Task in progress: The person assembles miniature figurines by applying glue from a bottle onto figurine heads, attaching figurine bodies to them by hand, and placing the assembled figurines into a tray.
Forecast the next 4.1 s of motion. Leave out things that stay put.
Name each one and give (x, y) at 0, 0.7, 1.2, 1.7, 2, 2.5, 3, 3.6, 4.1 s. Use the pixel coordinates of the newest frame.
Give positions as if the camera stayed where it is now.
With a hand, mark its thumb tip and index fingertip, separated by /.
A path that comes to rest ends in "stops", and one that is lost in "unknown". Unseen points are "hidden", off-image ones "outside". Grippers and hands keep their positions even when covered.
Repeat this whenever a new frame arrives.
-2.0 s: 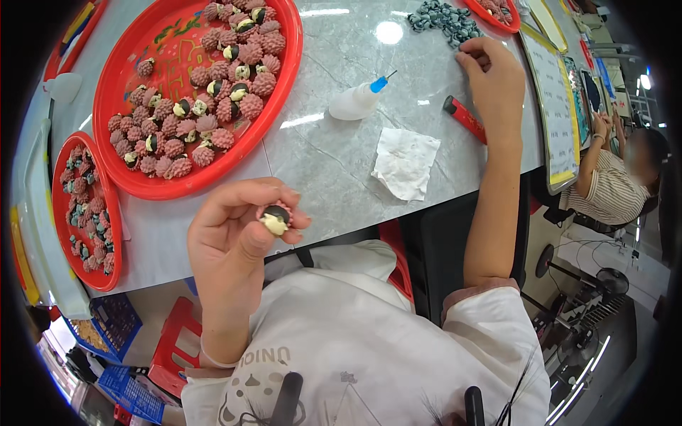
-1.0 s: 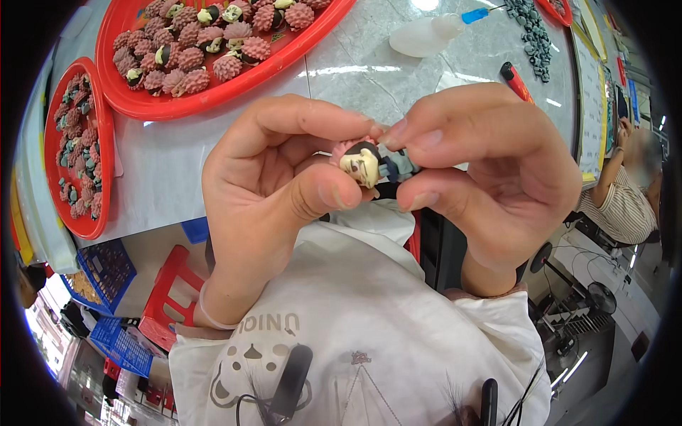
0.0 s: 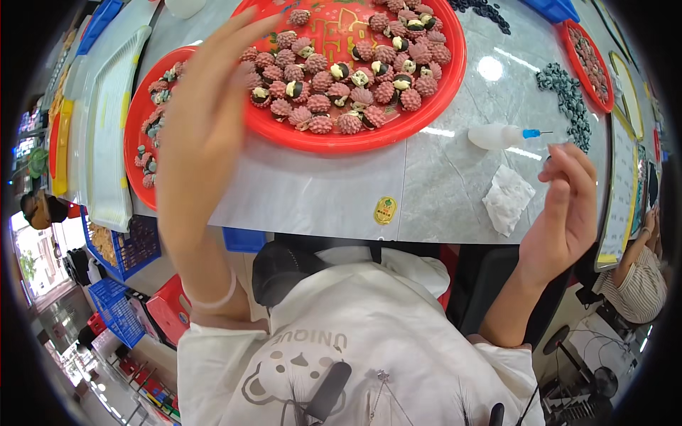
glue bottle with blue nozzle: (497, 135) (497, 135) (528, 158) (555, 206) (543, 201) (530, 253) (544, 157) (504, 146) (504, 146)
pink-haired figurine head: hidden hidden (377, 151) (411, 190) (417, 199) (423, 211) (424, 210) (420, 202) (433, 215)
left hand: (235, 69)/(250, 27) (311, 62)/(296, 56) (373, 168)/(384, 130) (406, 195)/(416, 163) (411, 209)/(421, 166) (423, 221)/(425, 179) (420, 220)/(420, 181) (419, 211)/(412, 175) (432, 226)/(431, 181)
right hand: (563, 186)/(560, 156) (553, 158)/(555, 137) (530, 170)/(523, 129) (579, 232)/(566, 167) (592, 228)/(561, 163) (551, 296)/(564, 225) (535, 172)/(555, 144) (569, 136)/(573, 125) (560, 214)/(553, 177)

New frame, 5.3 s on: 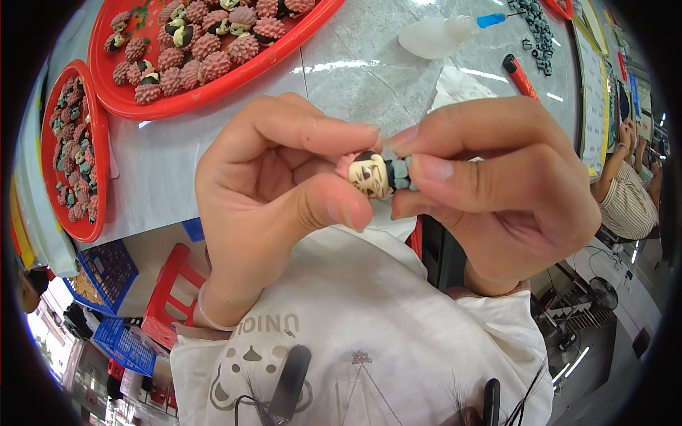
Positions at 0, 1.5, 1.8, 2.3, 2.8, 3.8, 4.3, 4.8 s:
pink-haired figurine head: (365, 174) (343, 152) (54, 144) hidden hidden hidden hidden hidden
grey-blue figurine body: (402, 174) (348, 187) hidden hidden hidden hidden hidden hidden
pile of grey-blue figurine bodies: (537, 30) (537, 30) (537, 30) (537, 30) outside outside (481, 5) (478, 12)
left hand: (370, 227)/(342, 132) (318, 182)/(330, 100) (69, 144)/(60, 121) (84, 136)/(76, 101) (76, 142)/(62, 119) (78, 146)/(65, 122) (73, 147)/(65, 120) unknown
right hand: (401, 187)/(445, 175) (332, 208)/(355, 101) (429, 195)/(459, 99) (510, 113)/(519, 88) (537, 29)/(549, 12) outside (523, 19)/outside (526, 32)/(519, 5)

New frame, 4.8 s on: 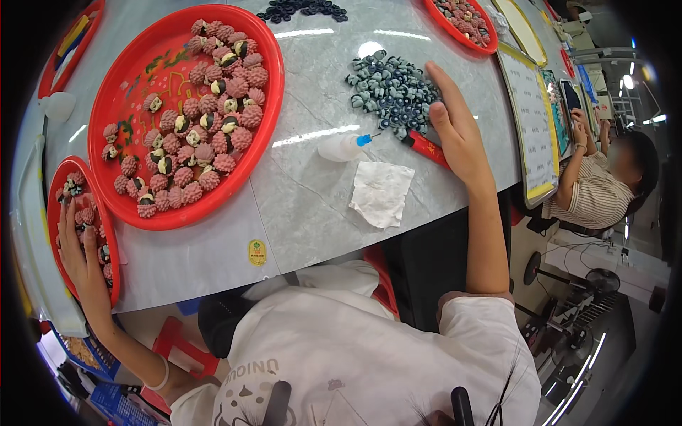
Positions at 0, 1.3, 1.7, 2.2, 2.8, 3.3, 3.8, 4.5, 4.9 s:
glue bottle with blue nozzle: (342, 147) (342, 147) (342, 147) (342, 147) (342, 147) (387, 178) (356, 209) (412, 179) (319, 159)
red lighter: (428, 149) (486, 136) (479, 143) stops
pink-haired figurine head: hidden hidden hidden hidden hidden (230, 239) (261, 247) (262, 246) (250, 255)
pile of grey-blue figurine bodies: (394, 91) (402, 96) (396, 90) (374, 85) (365, 101) stops
right hand: (434, 100)/(432, 68) (494, 149)/(495, 136) (432, 119)/(447, 84) (400, 104)/(401, 63) (388, 162)/(388, 124) (398, 196)/(396, 147) (427, 241)/(383, 146) (431, 207)/(430, 148) (379, 147)/(372, 126)

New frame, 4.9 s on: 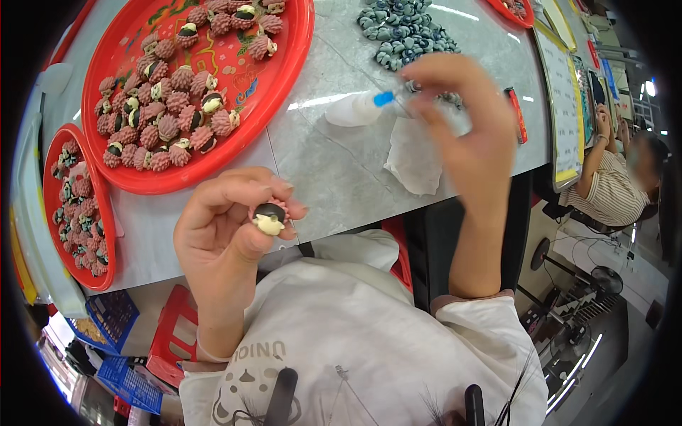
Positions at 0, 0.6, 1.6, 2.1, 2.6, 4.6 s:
glue bottle with blue nozzle: (354, 109) (354, 109) (354, 109) (354, 109) (356, 111) (416, 243)
pink-haired figurine head: (270, 217) (273, 218) (315, 233) (104, 192) hidden hidden
grey-blue figurine body: hidden (474, 75) (343, 231) (98, 212) hidden hidden
left hand: (259, 238)/(260, 186) (264, 241)/(263, 181) (312, 290)/(303, 204) (99, 225)/(92, 155) (113, 143)/(118, 131) (291, 251)/(284, 186)
right hand: (424, 101)/(419, 76) (491, 84)/(477, 53) (338, 273)/(363, 233) (397, 303)/(396, 193) (356, 131)/(360, 81) (499, 286)/(513, 155)

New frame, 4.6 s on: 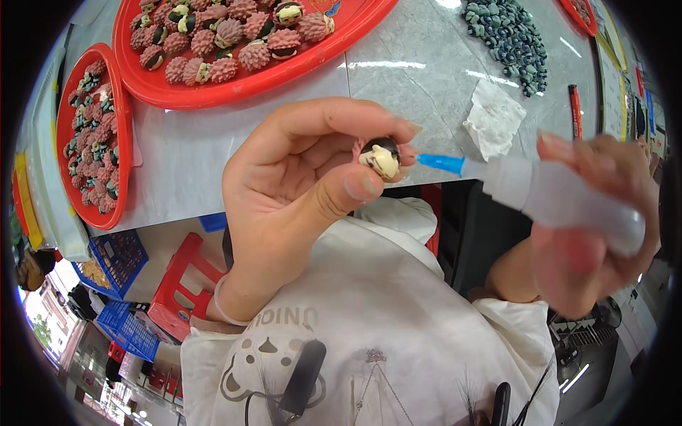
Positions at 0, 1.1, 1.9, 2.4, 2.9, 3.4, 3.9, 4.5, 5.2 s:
glue bottle with blue nozzle: (554, 195) (430, 57) stops
pink-haired figurine head: (378, 158) (378, 161) (363, 161) (415, 166) (422, 181) (401, 163) hidden hidden hidden
grey-blue figurine body: hidden hidden (546, 53) (560, 143) (460, 183) (430, 165) (98, 155) hidden hidden
left hand: (383, 188)/(371, 112) (373, 188)/(355, 129) (356, 190)/(346, 124) (413, 186)/(395, 106) (434, 212)/(398, 130) (422, 219)/(389, 125) (96, 163)/(90, 129) (79, 100)/(83, 72) (241, 22)/outside
right hand: (598, 261)/(610, 137) (507, 28)/(503, 1) (565, 61)/(544, 34) (583, 154)/(551, 110) (449, 220)/(496, 174) (418, 214)/(451, 170) (465, 152)/(475, 113) (498, 139)/(496, 121) (532, 120)/(533, 103)

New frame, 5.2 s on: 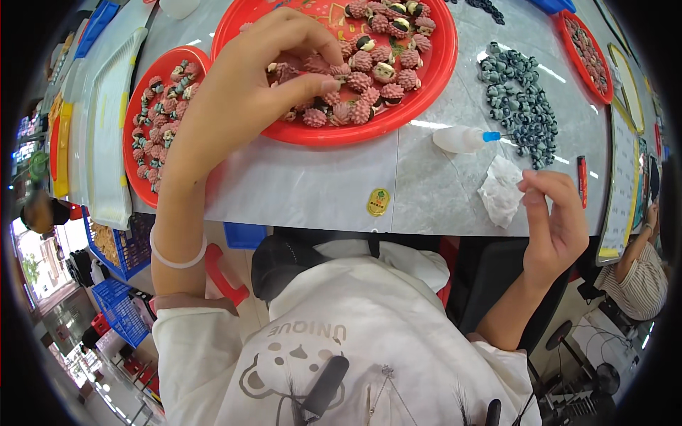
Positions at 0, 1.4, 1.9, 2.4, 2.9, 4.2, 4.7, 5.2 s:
glue bottle with blue nozzle: (459, 138) (536, 183) (529, 200) (517, 230) (480, 135) (481, 144) stops
pink-haired figurine head: hidden (406, 192) (421, 200) (421, 202) (416, 214) (437, 220) (441, 224) (426, 212)
grey-blue figurine body: hidden hidden hidden hidden hidden (538, 198) (471, 231) (442, 217)
left hand: (334, 88)/(339, 66) (395, 199)/(407, 167) (421, 208)/(425, 168) (420, 210)/(423, 173) (411, 223)/(410, 187) (439, 227)/(438, 183) (447, 238)/(433, 187) (435, 253)/(423, 191)
right hand: (533, 190)/(532, 177) (546, 199)/(538, 149) (568, 219)/(550, 162) (534, 288)/(565, 211) (477, 152)/(499, 120) (554, 202)/(533, 177) (480, 253)/(493, 213) (435, 238)/(456, 221)

